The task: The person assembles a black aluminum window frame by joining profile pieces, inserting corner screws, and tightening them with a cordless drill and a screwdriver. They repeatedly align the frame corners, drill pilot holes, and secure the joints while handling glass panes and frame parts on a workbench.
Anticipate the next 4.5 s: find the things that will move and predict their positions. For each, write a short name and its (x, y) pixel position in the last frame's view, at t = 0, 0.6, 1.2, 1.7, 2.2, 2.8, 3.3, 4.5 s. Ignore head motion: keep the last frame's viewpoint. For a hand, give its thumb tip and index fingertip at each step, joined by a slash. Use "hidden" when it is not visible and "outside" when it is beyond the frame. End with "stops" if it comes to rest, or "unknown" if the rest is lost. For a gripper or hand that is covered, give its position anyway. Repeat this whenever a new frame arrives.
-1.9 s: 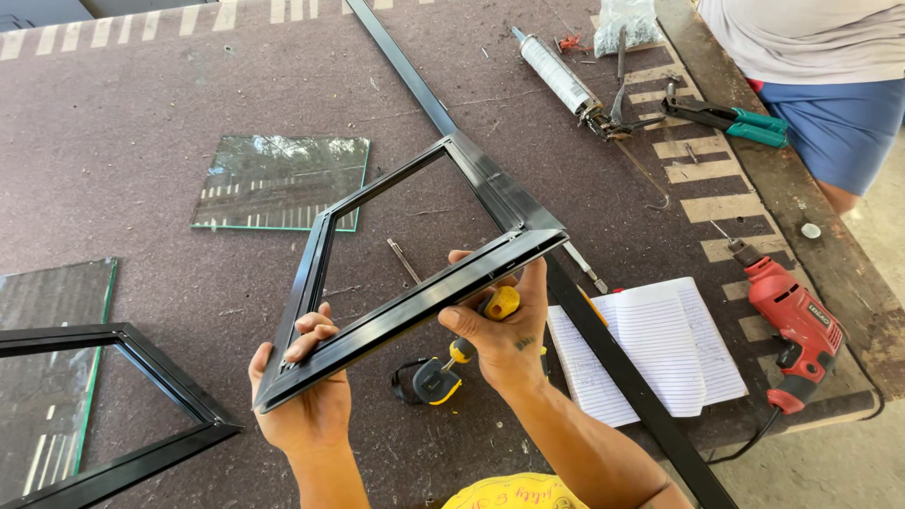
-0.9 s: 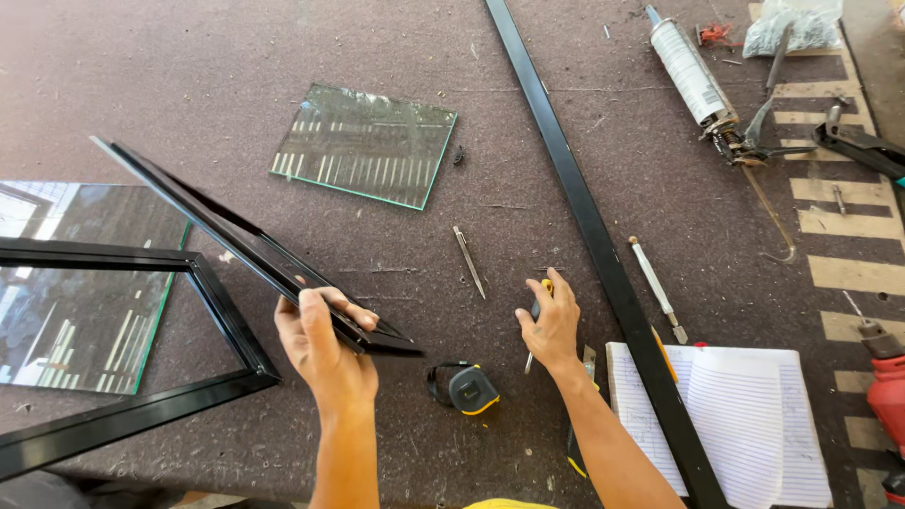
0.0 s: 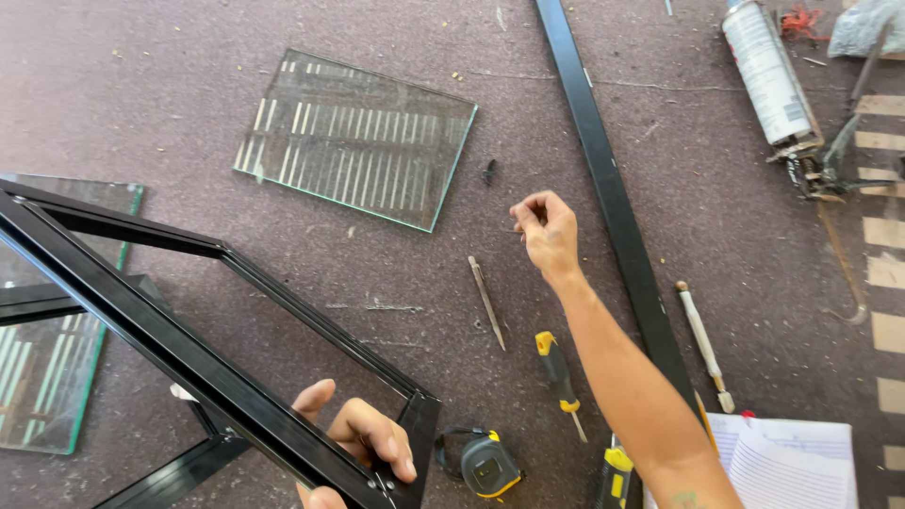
black aluminum window frame: (212, 353) (207, 348) (309, 360) (343, 358) (303, 377) (288, 392) (289, 403) (294, 383)
small black plastic fitting: (488, 171) (490, 171) (716, 395) (744, 430) (627, 382) (612, 390) (554, 489) (542, 478)
left hand: (318, 485)/(322, 379) (355, 463)/(330, 396) (283, 415)/(309, 355) (342, 413)/(369, 345) (184, 475)/(289, 371) outside/(244, 389) outside/(272, 410) (365, 506)/(386, 390)
right hand: (510, 192)/(513, 196) (491, 176)/(491, 169) (705, 425)/(687, 424) (740, 461)/(712, 459) (614, 398)/(614, 401) (592, 412)/(611, 388) (553, 498)/(549, 470) (528, 477)/(546, 462)

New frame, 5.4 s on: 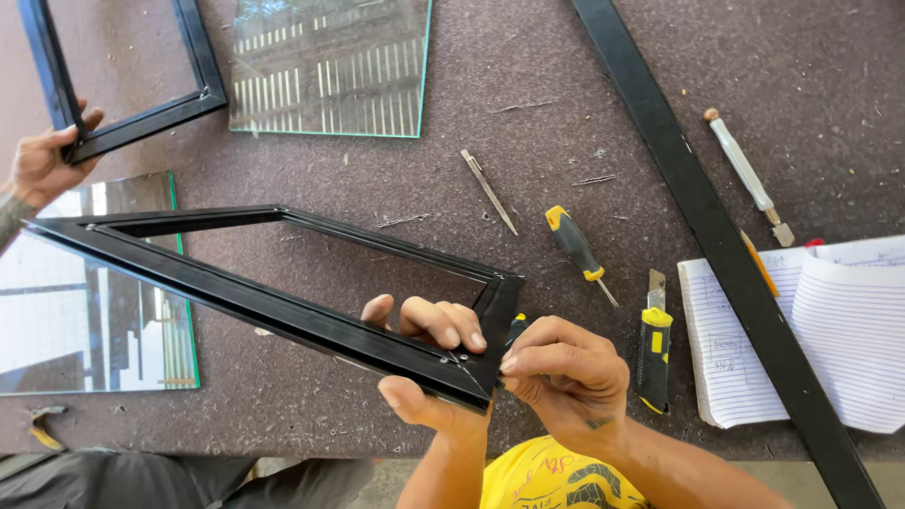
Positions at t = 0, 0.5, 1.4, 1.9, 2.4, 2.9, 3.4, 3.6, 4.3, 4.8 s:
black aluminum window frame: (297, 294) (291, 296) (418, 263) (420, 263) (422, 263) (375, 252) stops
red electric drill: hidden hidden outside outside outside (646, 489) (629, 496) (629, 506) outside (665, 500)
left hand: (381, 391)/(388, 295) (389, 392)/(394, 296) (358, 285)/(370, 267) unknown
right hand: (506, 383)/(511, 371) (514, 376)/(521, 364) outside outside outside outside/(696, 454) outside/(692, 484) outside/(688, 490) outside outside/(737, 473)

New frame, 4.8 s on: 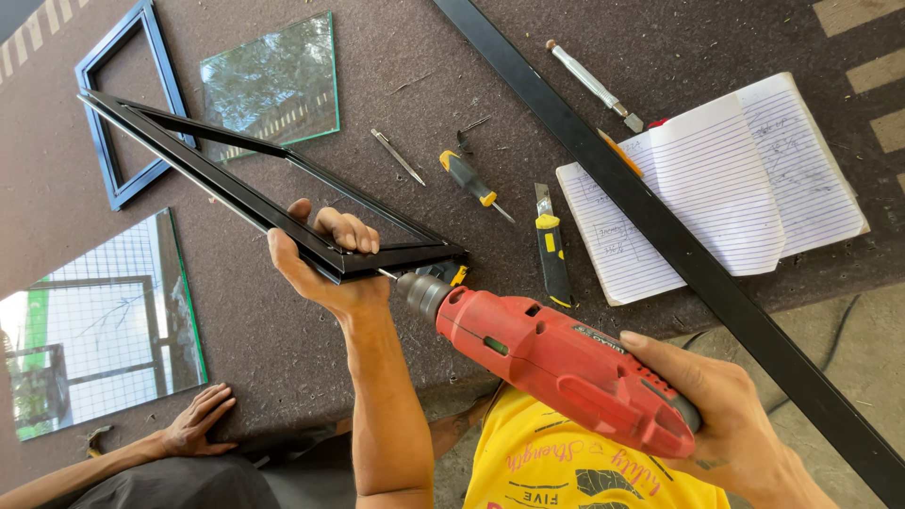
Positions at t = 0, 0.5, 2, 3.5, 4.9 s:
red electric drill: (563, 368) (540, 380) (544, 392) (558, 361) hidden
right hand: (628, 425)/(634, 336) (588, 441)/(605, 361) (605, 433)/(623, 371) (618, 426)/(618, 338) (874, 454)/(879, 378)

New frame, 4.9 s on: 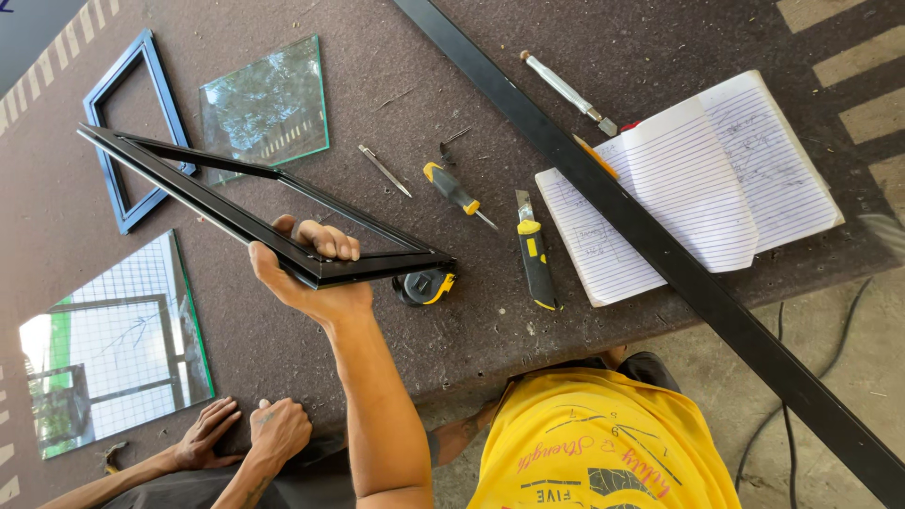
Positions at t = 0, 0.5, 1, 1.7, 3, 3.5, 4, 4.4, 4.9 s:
black aluminum window frame: (266, 212) (331, 256) (358, 242) (251, 215) (162, 289) (157, 279) (328, 306) (280, 330) (314, 359)
red electric drill: hidden outside outside (867, 111) stops
small black plastic fitting: (447, 153) (447, 153) (447, 153) (447, 153) (550, 240) hidden hidden hidden (587, 318)
left hand: (252, 252)/(290, 219) (236, 254)/(275, 224) (278, 238)/(299, 215) (308, 257)/(305, 214) (266, 160)/(275, 246) (322, 265)/(329, 253) (356, 338)/(365, 333) (390, 341)/(386, 299) (394, 381)/(395, 338)
right hand: (853, 441)/(859, 366) outside outside (770, 151)/(778, 114) (553, 253)/(558, 237) (449, 279)/(448, 270) (518, 295)/(517, 265) (536, 293)/(536, 256) (597, 353)/(612, 324)

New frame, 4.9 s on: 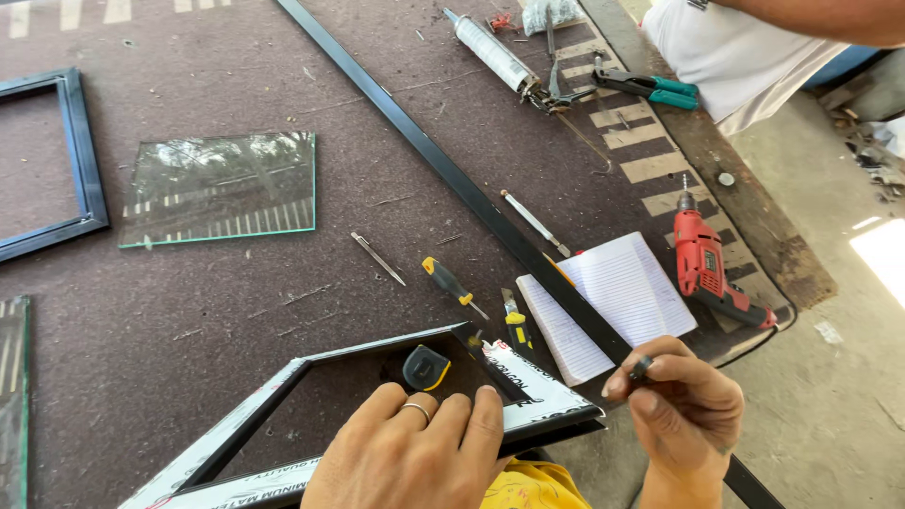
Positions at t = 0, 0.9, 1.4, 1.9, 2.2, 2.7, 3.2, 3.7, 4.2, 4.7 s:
black aluminum window frame: (375, 431) (378, 429) (375, 414) (358, 393) (360, 379) (308, 395) (353, 413) (406, 411) (430, 403) (428, 405)
small black plastic fitting: (639, 369) (641, 372) (637, 350) (624, 317) (614, 325) hidden hidden hidden (679, 398) (672, 402)
left hand: (480, 442)/(471, 400) (495, 459)/(489, 428) (486, 428)/(479, 393) (512, 409)/(480, 363) (506, 391)/(471, 351) (503, 384)/(482, 364) (442, 411)/(438, 388) (581, 409)/(581, 391) (602, 414)/(604, 391) (611, 424)/(616, 399)
right hand: (642, 399)/(656, 372) (661, 399)/(645, 352) (656, 377)/(654, 342) (635, 347)/(649, 312) (614, 345)/(627, 318) (523, 390)/(513, 368) (575, 404)/(586, 386) (662, 395)/(677, 383) (659, 385)/(693, 380) (681, 402)/(697, 397)

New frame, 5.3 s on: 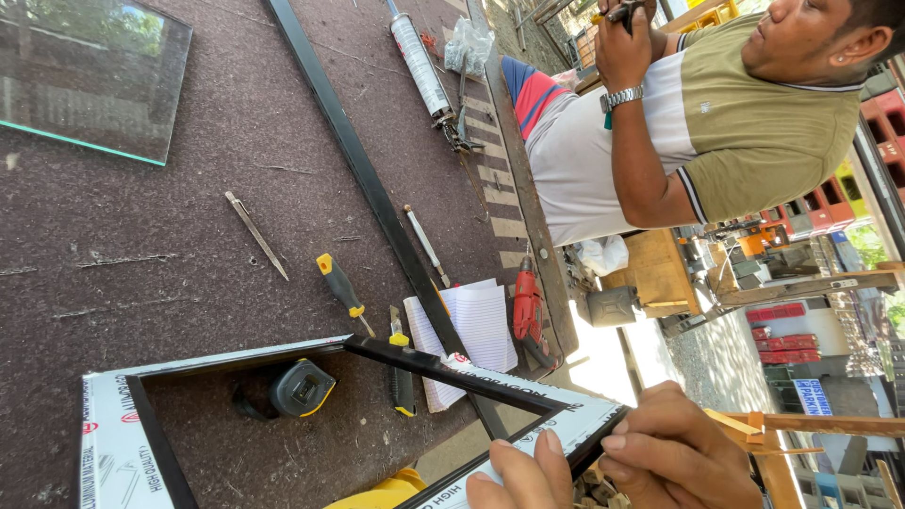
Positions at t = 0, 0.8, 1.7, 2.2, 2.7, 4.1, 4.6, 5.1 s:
black aluminum window frame: (332, 441) (340, 442) (357, 428) (447, 367) (379, 350) (370, 364) (431, 378) (416, 376)
yellow and black screwdriver: (342, 288) (342, 288) (342, 288) (342, 288) (394, 250) (827, 317) (777, 309) (745, 290)
left hand: (540, 465)/(559, 439) (548, 465)/(569, 434) (463, 384)/(481, 346) (477, 367)/(517, 270) (463, 351)/(510, 246) (510, 352)/(516, 310) (548, 358)/(545, 324) (557, 343)/(534, 319)
right hand: (597, 463)/(619, 440) (609, 471)/(626, 446) (581, 342)/(583, 328) (373, 330)/(375, 305) (364, 237)/(371, 188) (750, 339)/(735, 286) (702, 331)/(708, 288) (668, 303)/(680, 273)

